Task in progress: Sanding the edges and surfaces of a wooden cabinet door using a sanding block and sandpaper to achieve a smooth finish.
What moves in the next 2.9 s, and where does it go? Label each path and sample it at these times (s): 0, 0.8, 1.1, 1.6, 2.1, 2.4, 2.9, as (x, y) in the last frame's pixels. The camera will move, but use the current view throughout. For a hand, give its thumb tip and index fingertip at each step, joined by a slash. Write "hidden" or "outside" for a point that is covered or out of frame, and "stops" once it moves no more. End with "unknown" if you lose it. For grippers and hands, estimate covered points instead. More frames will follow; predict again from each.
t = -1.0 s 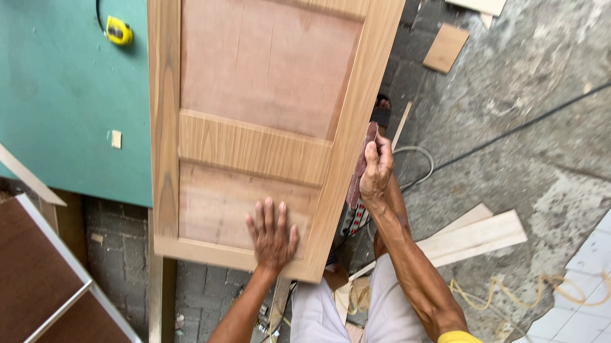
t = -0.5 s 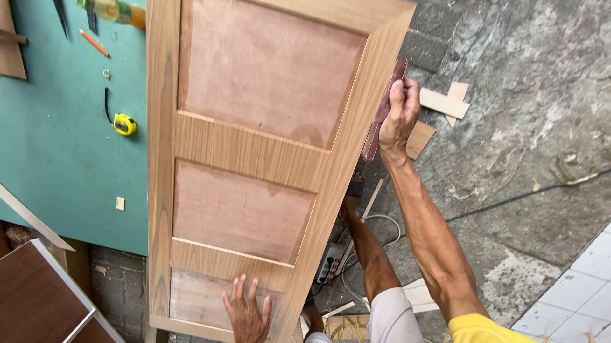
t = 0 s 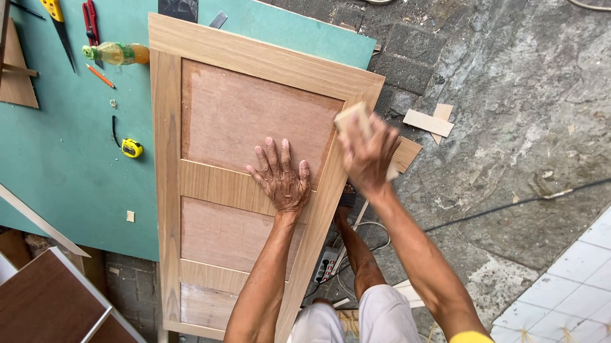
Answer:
wooden sanding block with sandpaper: (365, 141) (374, 103) (372, 112) (381, 97) (378, 119) (381, 185) outside
left hand: (305, 162)/(285, 141) (304, 159)/(284, 137) (305, 160)/(285, 138) (305, 159)/(285, 136) (306, 158)/(286, 136) (307, 157)/(288, 135) (381, 70)/(378, 70)
right hand: (346, 128)/(355, 109) (351, 105)/(372, 88) (351, 107)/(371, 88) (357, 99)/(375, 80) (356, 112)/(371, 90) (365, 189)/(373, 165) (580, 117)/(608, 76)

